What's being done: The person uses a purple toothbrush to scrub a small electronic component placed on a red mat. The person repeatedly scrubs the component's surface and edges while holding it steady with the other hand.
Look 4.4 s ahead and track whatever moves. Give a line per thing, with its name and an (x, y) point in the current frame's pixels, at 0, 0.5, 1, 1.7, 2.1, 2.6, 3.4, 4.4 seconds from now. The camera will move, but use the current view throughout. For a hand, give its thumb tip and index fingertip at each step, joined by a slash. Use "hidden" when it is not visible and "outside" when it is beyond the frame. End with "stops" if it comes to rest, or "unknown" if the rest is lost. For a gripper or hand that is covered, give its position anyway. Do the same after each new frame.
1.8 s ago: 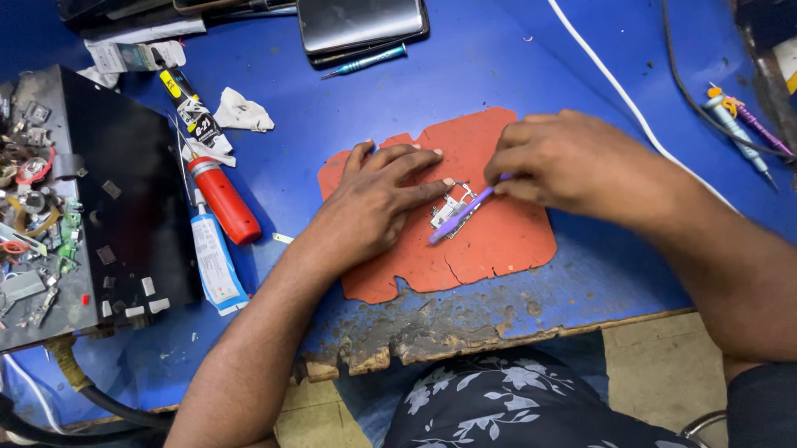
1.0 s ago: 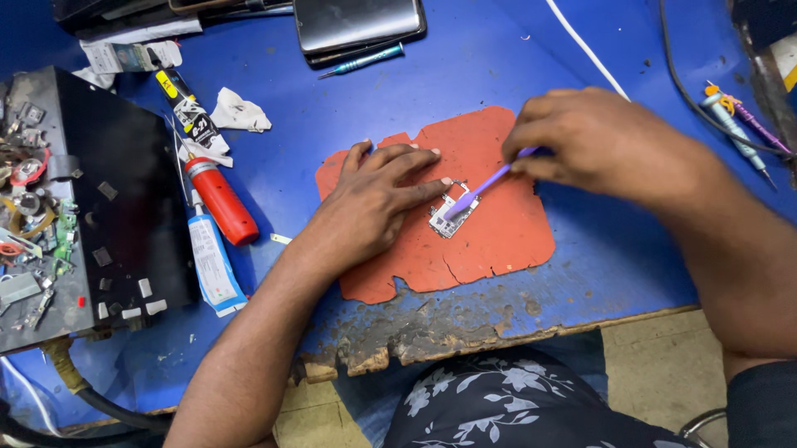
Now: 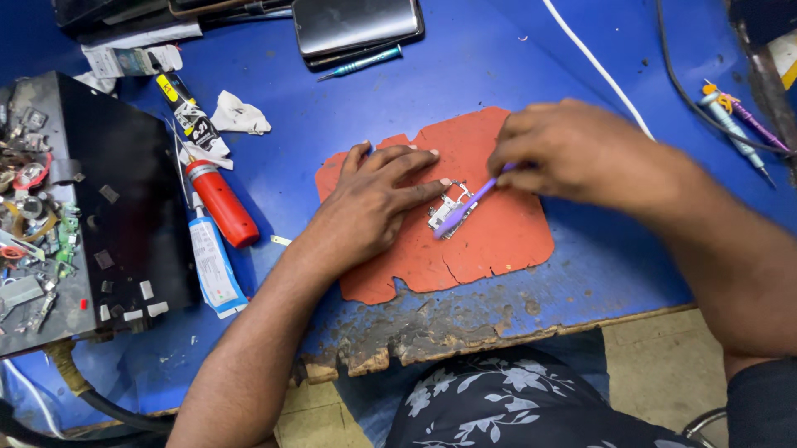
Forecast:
purple toothbrush: (494, 180) (501, 166) (486, 184) (475, 192) (421, 183) (416, 184) (392, 200) (385, 187)
left hand: (400, 210)/(443, 187) (401, 211)/(443, 186) (397, 213)/(441, 188) (402, 208)/(441, 184) (440, 203)/(450, 144) (417, 202)/(411, 181) (385, 192)/(389, 195) (396, 189)/(392, 190)
right hand: (506, 191)/(496, 175) (506, 175)/(497, 159) (508, 190)/(496, 171) (494, 199)/(483, 184) (469, 185)/(463, 179) (485, 147)/(481, 134) (479, 176)/(468, 161) (475, 179)/(465, 164)

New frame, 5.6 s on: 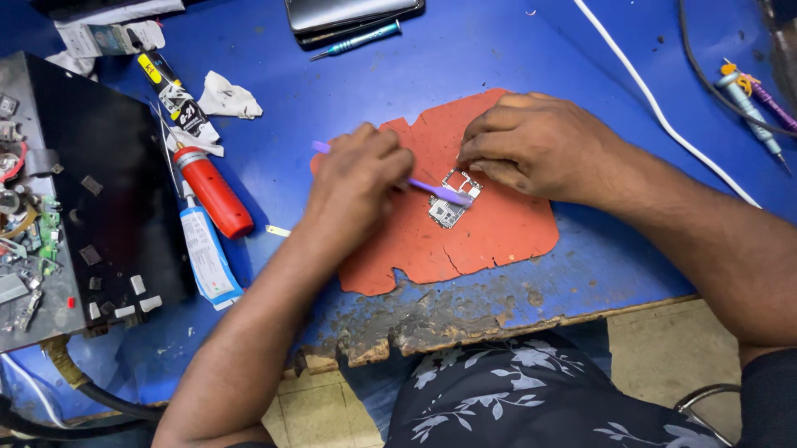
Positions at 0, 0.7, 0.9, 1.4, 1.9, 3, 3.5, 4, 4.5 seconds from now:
purple toothbrush: (394, 175) (410, 191) (386, 175) (409, 186) (400, 181) (383, 180) (397, 197) (364, 167) (404, 192)
left hand: (401, 184)/(400, 182) (409, 188)/(411, 188) (401, 179)/(394, 181) (414, 186)/(411, 185) (407, 181)/(402, 180) (396, 188)/(392, 187) (398, 199)/(397, 198) (363, 169)/(365, 170) (402, 192)/(405, 191)
right hand: (477, 173)/(464, 158) (500, 171)/(459, 166) (494, 171)/(458, 170) (491, 173)/(457, 170) (488, 176)/(454, 172) (488, 178)/(455, 172) (498, 178)/(478, 178) (492, 216)/(477, 198) (490, 228)/(476, 196)

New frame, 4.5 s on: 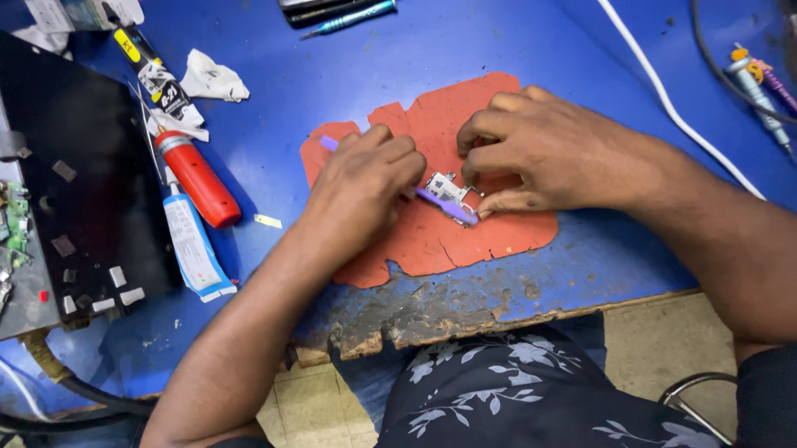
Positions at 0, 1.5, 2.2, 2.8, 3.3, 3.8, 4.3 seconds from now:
purple toothbrush: (400, 182) (391, 175) (400, 185) (388, 169) (381, 163) (394, 174) (383, 168)
right hand: (488, 221)/(474, 187) (496, 185)/(469, 179) (490, 187)/(468, 181) (495, 185)/(470, 177) (487, 190)/(466, 181) stops

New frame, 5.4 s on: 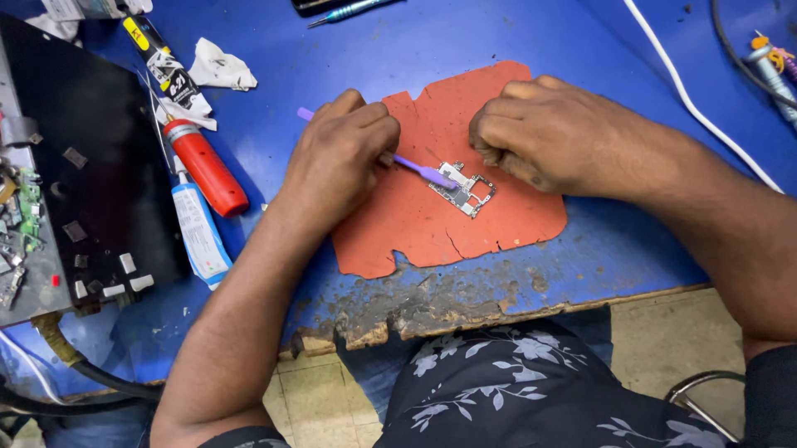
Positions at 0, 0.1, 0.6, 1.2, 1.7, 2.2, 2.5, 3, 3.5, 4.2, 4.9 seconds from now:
purple toothbrush: (379, 151) (392, 161) (394, 167) (408, 169) (395, 159) (403, 163) (408, 171) (386, 154) (405, 168) (390, 155) (379, 151)
left hand: (391, 159)/(388, 158) (395, 163)/(395, 165) (401, 170)/(398, 171) (409, 166)/(409, 169) (403, 166)/(405, 165) (403, 171)/(402, 169) (406, 172)/(409, 170) (396, 159)/(393, 160) (403, 172)/(404, 170) (398, 159)/(396, 162) (390, 160)/(387, 160)
right hand: (502, 163)/(489, 149) (500, 162)/(488, 152) (500, 163)/(490, 155) (495, 168)/(488, 158) (495, 179)/(489, 168) (494, 177)/(487, 163) (494, 177)/(488, 166) (491, 179)/(482, 168) stops

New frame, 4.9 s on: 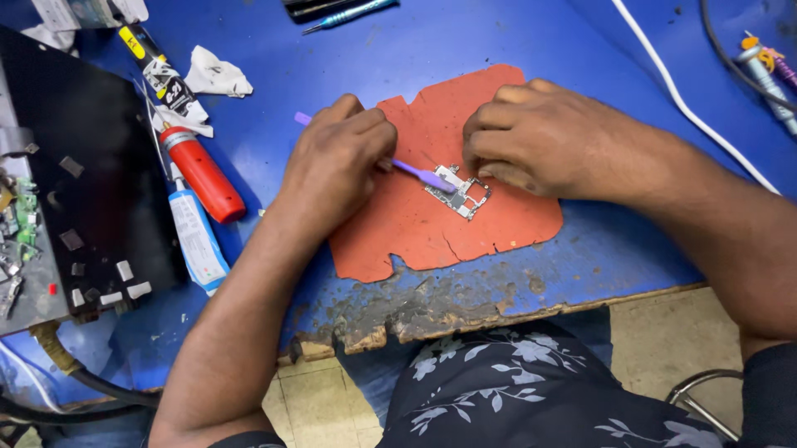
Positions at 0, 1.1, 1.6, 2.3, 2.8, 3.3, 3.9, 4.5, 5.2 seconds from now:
purple toothbrush: (376, 154) (397, 173) (376, 157) (389, 161) (383, 157) (396, 168) (378, 152) (379, 156) (373, 153)

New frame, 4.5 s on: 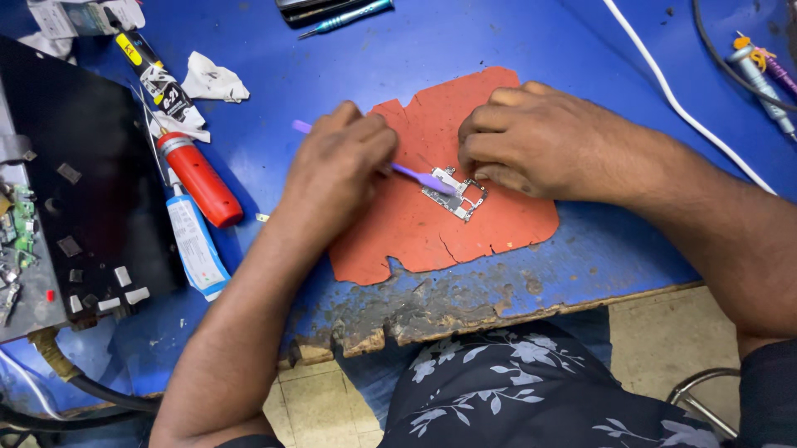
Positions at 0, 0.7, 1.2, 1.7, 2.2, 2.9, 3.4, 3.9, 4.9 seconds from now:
purple toothbrush: (375, 159) (369, 156) (395, 172) (377, 162) (384, 164) (387, 165) (376, 158) (393, 171) (396, 174)

